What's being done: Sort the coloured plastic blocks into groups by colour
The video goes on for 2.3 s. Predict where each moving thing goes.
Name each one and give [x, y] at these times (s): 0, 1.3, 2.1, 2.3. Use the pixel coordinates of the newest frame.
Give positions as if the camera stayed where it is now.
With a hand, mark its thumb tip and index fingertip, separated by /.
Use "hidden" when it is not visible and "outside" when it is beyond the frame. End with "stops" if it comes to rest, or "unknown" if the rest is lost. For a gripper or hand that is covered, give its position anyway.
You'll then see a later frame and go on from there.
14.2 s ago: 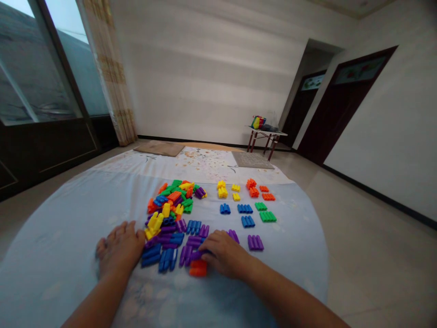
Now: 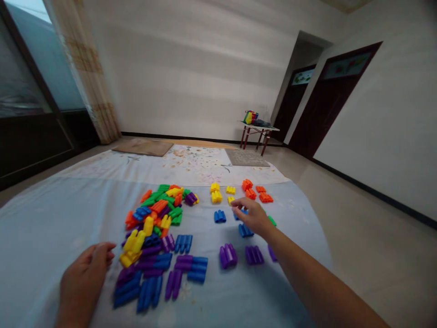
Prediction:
wide purple block: [184, 263] [258, 235] [280, 246] [281, 247]
right hand: [235, 209]/[231, 206] [257, 240]/[254, 227] [275, 248]/[275, 236] [274, 244]/[273, 236]

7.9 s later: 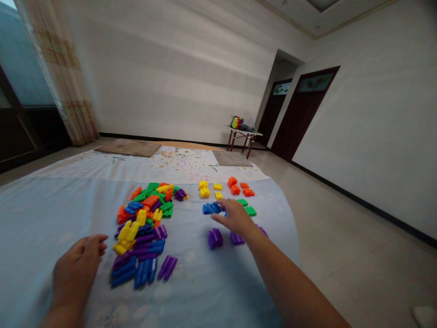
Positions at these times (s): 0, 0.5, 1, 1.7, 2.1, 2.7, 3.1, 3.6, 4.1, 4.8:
blue three-tube block: [216, 208] [231, 210] [229, 210] stops
right hand: [212, 218]/[214, 205] [228, 216]/[234, 206] [226, 214]/[230, 206] [228, 211]/[232, 206] [230, 212]/[234, 201] [232, 220]/[235, 203] [235, 227]/[222, 209] [233, 229]/[221, 211] [233, 226]/[221, 213] [234, 223]/[221, 212]

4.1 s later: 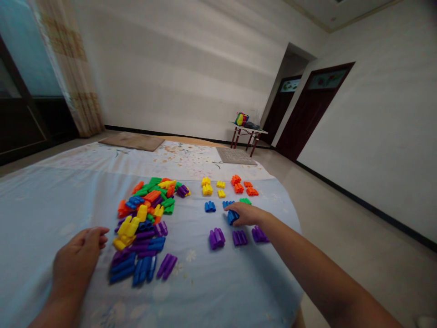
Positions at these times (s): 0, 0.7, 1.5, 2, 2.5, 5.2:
right hand: [235, 226]/[224, 212] [237, 223]/[223, 211] [235, 225]/[225, 209] [235, 225]/[225, 209] [238, 221]/[228, 207] [273, 231]/[269, 227]

